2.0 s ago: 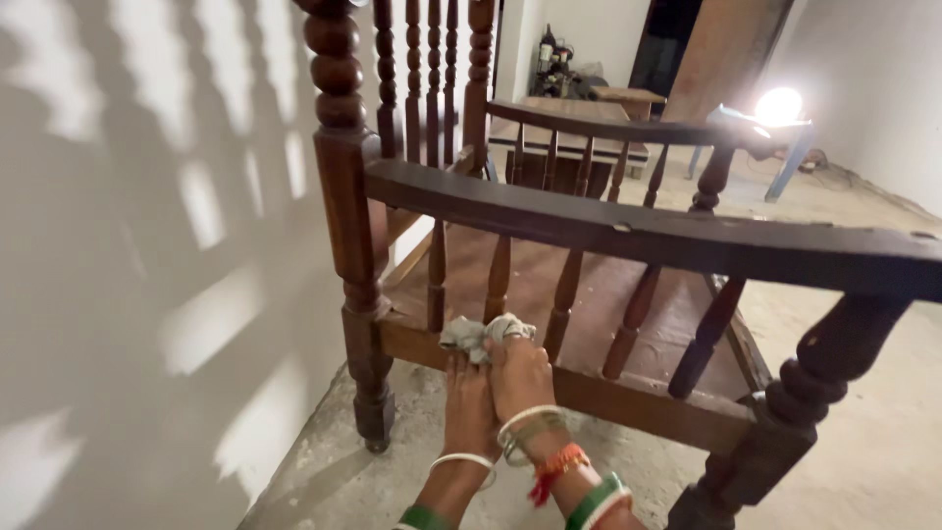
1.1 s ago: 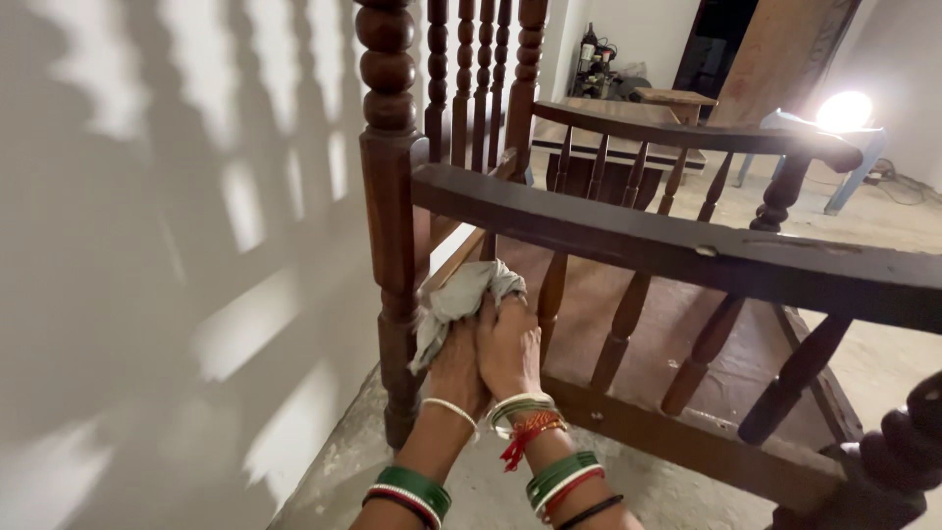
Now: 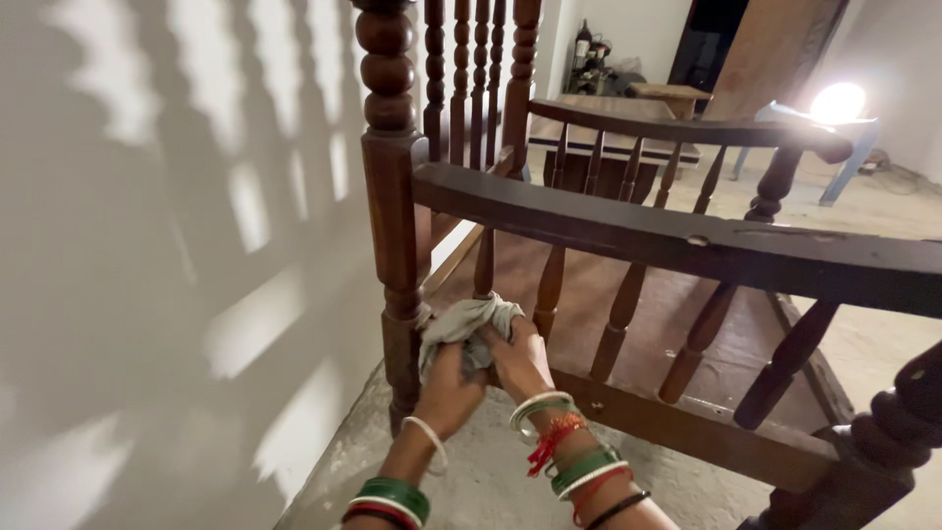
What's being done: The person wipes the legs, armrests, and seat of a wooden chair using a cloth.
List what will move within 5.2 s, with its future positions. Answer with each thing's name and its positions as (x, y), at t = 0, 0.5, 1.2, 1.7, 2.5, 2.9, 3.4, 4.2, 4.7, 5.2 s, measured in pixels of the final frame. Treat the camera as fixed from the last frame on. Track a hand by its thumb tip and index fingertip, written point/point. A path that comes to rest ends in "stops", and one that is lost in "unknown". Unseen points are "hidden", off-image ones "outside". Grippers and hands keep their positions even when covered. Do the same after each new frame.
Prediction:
grey cloth: (469, 324) (467, 292) (469, 337) (435, 328) (446, 336) (486, 344) (485, 339) (496, 323) (510, 382) (538, 368)
left hand: (484, 367)/(475, 323) (466, 296)/(468, 291) (466, 368)/(460, 342) (421, 371)/(429, 321) (449, 370)/(452, 332) (477, 388)/(463, 324) (468, 354)/(461, 315) (470, 359)/(455, 310) (485, 386)/(476, 330) (517, 382)/(510, 338)
right hand: (481, 323)/(479, 318) (489, 293)/(486, 287) (488, 388)/(494, 358) (444, 377)/(443, 331) (459, 384)/(459, 345) (489, 375)/(493, 357) (493, 354)/(497, 335) (482, 345)/(484, 350) (526, 392)/(528, 388) (557, 417)/(573, 400)

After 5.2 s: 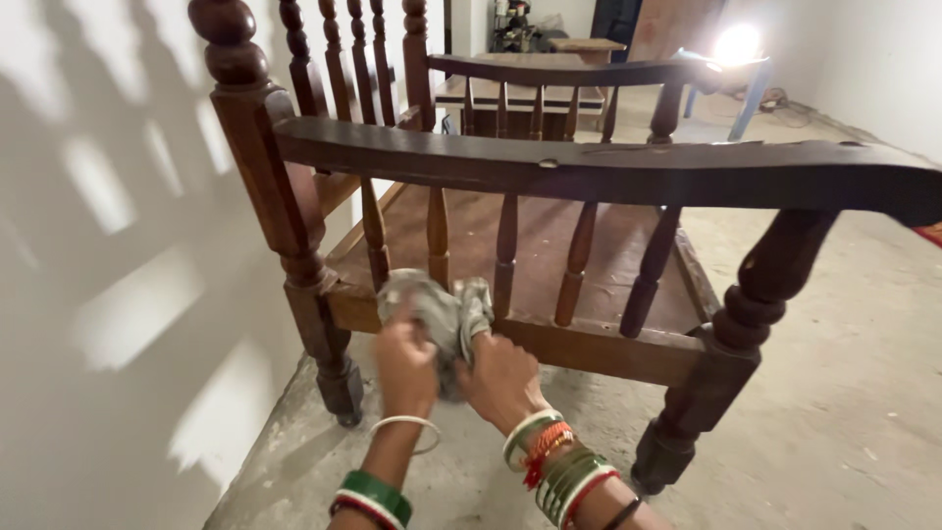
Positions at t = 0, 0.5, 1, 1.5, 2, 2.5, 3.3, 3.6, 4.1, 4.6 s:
grey cloth: (440, 318) (440, 304) (442, 304) (440, 311) (443, 303) (441, 304) (461, 330) (511, 348) (509, 330) (514, 325)
left hand: (420, 334)/(410, 294) (440, 303)/(417, 272) (449, 345)/(417, 296) (451, 352)/(420, 288) (447, 355)/(418, 283) (440, 349)/(413, 286) (467, 361)/(422, 289) (515, 391)/(468, 320) (517, 358)/(479, 290) (515, 366)/(491, 296)
right hand: (462, 361)/(478, 343) (451, 339)/(464, 324) (457, 335)/(465, 328) (455, 327)/(460, 324) (453, 322)/(461, 321) (452, 329)/(460, 329) (483, 350)/(491, 348) (529, 381)/(542, 378) (524, 363)/(529, 362) (524, 381)/(527, 360)

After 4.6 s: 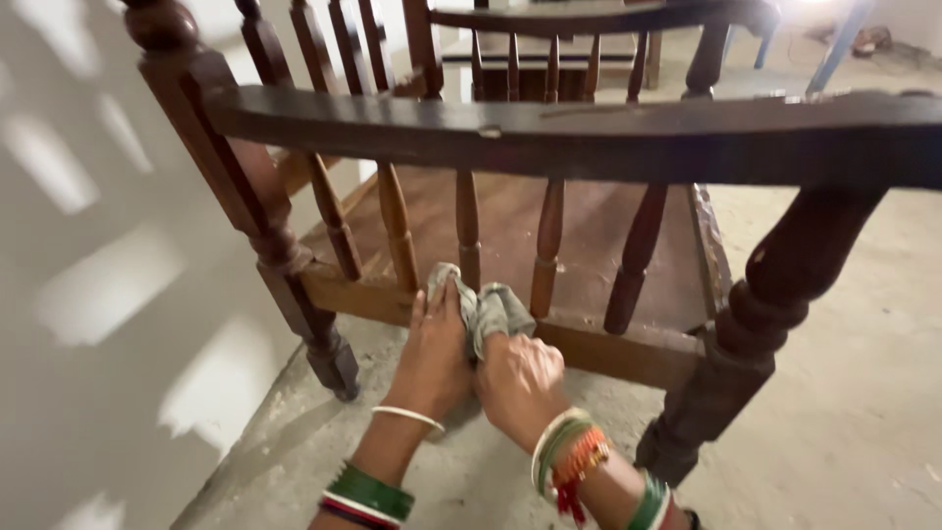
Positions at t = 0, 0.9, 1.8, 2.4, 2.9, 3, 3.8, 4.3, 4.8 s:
grey cloth: (483, 314) (477, 314) (471, 316) (472, 302) (512, 372) (537, 394) (541, 325) stops
left hand: (482, 359)/(456, 282) (475, 352)/(454, 283) (492, 362)/(449, 275) (494, 361)/(451, 281) (511, 442)/(484, 349) (518, 438)/(488, 341) (532, 391)/(514, 305) (545, 384)/(511, 301) (549, 396)/(514, 305)
right hand: (491, 375)/(497, 353) (485, 365)/(497, 359) (492, 355)/(496, 349) (487, 333)/(493, 332) (540, 405)/(556, 408) (557, 416)/(574, 414) (553, 361)/(563, 344) (552, 342)/(562, 344) (560, 341)/(566, 336)

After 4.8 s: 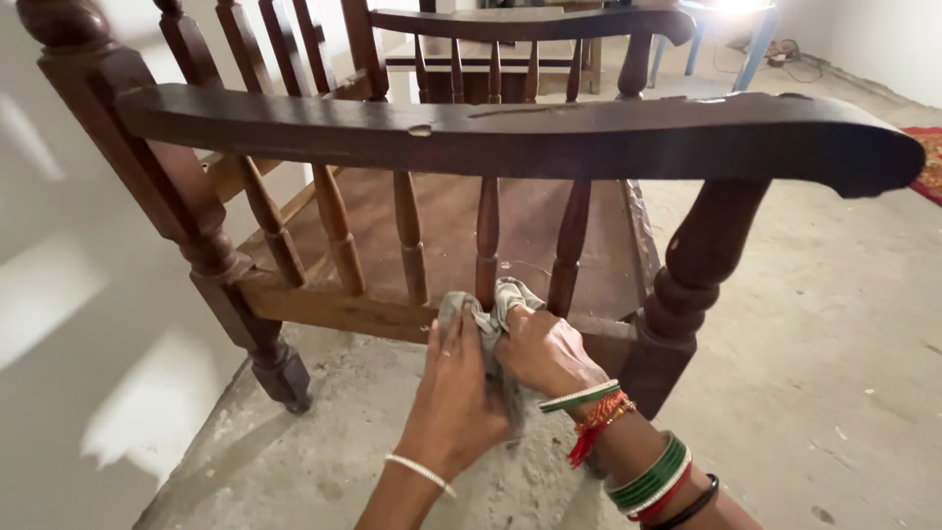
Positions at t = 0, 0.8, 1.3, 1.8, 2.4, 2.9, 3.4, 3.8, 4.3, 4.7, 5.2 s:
grey cloth: (489, 322) (492, 311) (490, 312) (490, 315) (499, 320) (516, 333) (561, 329) (558, 329) (559, 345) (564, 343) (558, 332)
left hand: (496, 389)/(459, 302) (509, 377)/(471, 298) (499, 378)/(459, 296) (498, 384)/(456, 295) (501, 373)/(453, 275) (522, 421)/(485, 330) (569, 396)/(529, 303) (564, 387)/(533, 307) (552, 379)/(529, 295) (547, 367)/(530, 284) (549, 368)/(531, 284)
right hand: (507, 335)/(513, 329) (503, 339)/(506, 317) (502, 343)/(511, 319) (503, 339)/(512, 336) (499, 362)/(509, 355) (521, 363)/(533, 360) (570, 372)/(588, 376) (571, 373)/(587, 376) (571, 370)/(589, 372) (572, 375)/(588, 377) (579, 355)/(590, 351)

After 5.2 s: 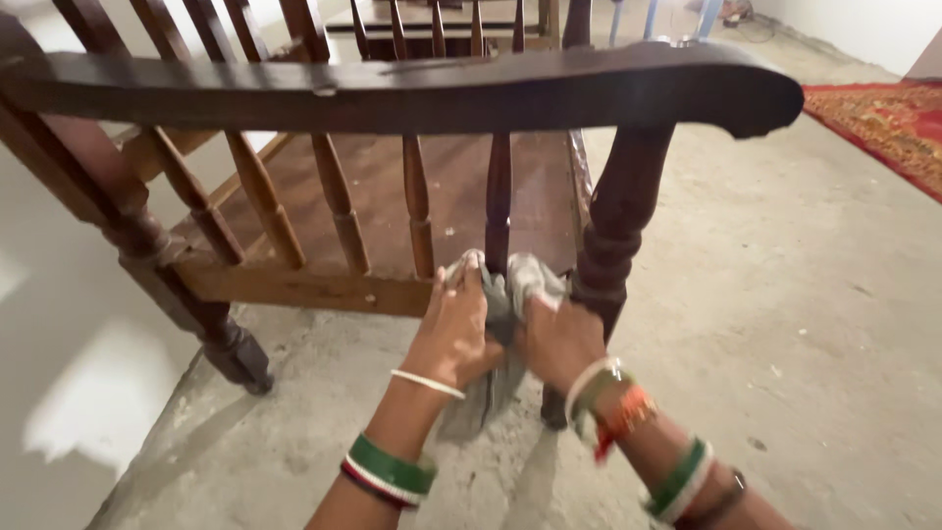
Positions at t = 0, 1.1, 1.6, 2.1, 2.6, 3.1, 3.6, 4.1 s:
grey cloth: (502, 305) (510, 287) (508, 287) (541, 320) (535, 289) (592, 349) (592, 303) (598, 313)
left hand: (494, 339)/(473, 259) (497, 345)/(480, 266) (509, 339)/(483, 279) (542, 402)/(519, 317) (538, 373)/(529, 298) (581, 408)/(559, 311) (661, 392)/(589, 298) (621, 363)/(563, 272)
right hand: (523, 326)/(535, 322) (517, 315)/(527, 309) (511, 312)/(524, 306) (548, 372)/(561, 381) (538, 306)/(553, 315) (607, 384)/(623, 397) (615, 284)/(590, 314) (624, 341)/(596, 319)

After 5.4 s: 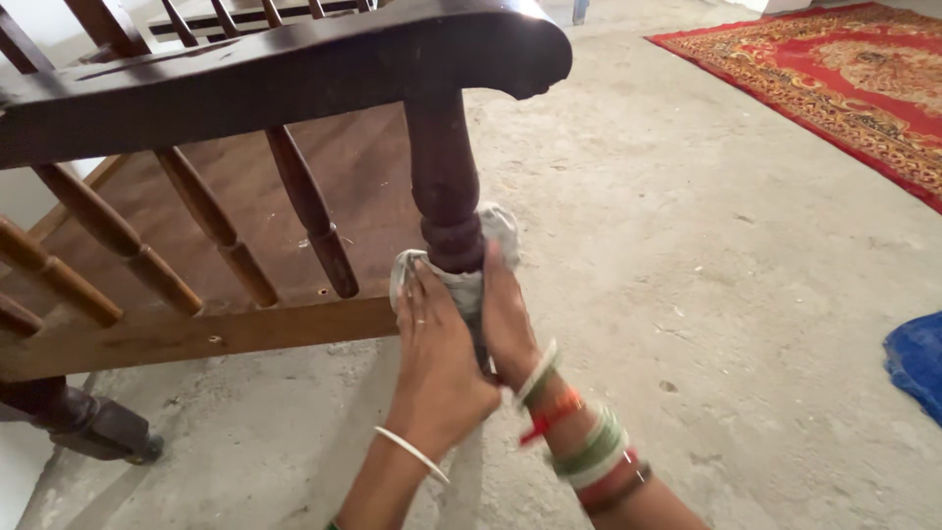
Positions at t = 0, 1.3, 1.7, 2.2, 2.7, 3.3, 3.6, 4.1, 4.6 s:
grey cloth: (459, 284) (463, 293) (458, 301) (460, 295) (469, 291) (477, 381) (444, 306) (468, 373) (495, 370)
left hand: (490, 377)/(422, 263) (476, 367)/(425, 255) (468, 373)/(418, 278) (468, 362)/(418, 268) (470, 341)/(420, 253) (495, 477)/(457, 374) (449, 340)/(419, 295) (446, 375)/(444, 344) (462, 368)/(457, 345)
right hand: (495, 247)/(466, 245) (504, 266)/(465, 260) (498, 223)/(461, 240) (501, 254)/(469, 249) (481, 298)/(492, 270) (492, 377)/(493, 372) (482, 306)/(471, 298) (507, 350)/(475, 354) (519, 355)/(488, 350)

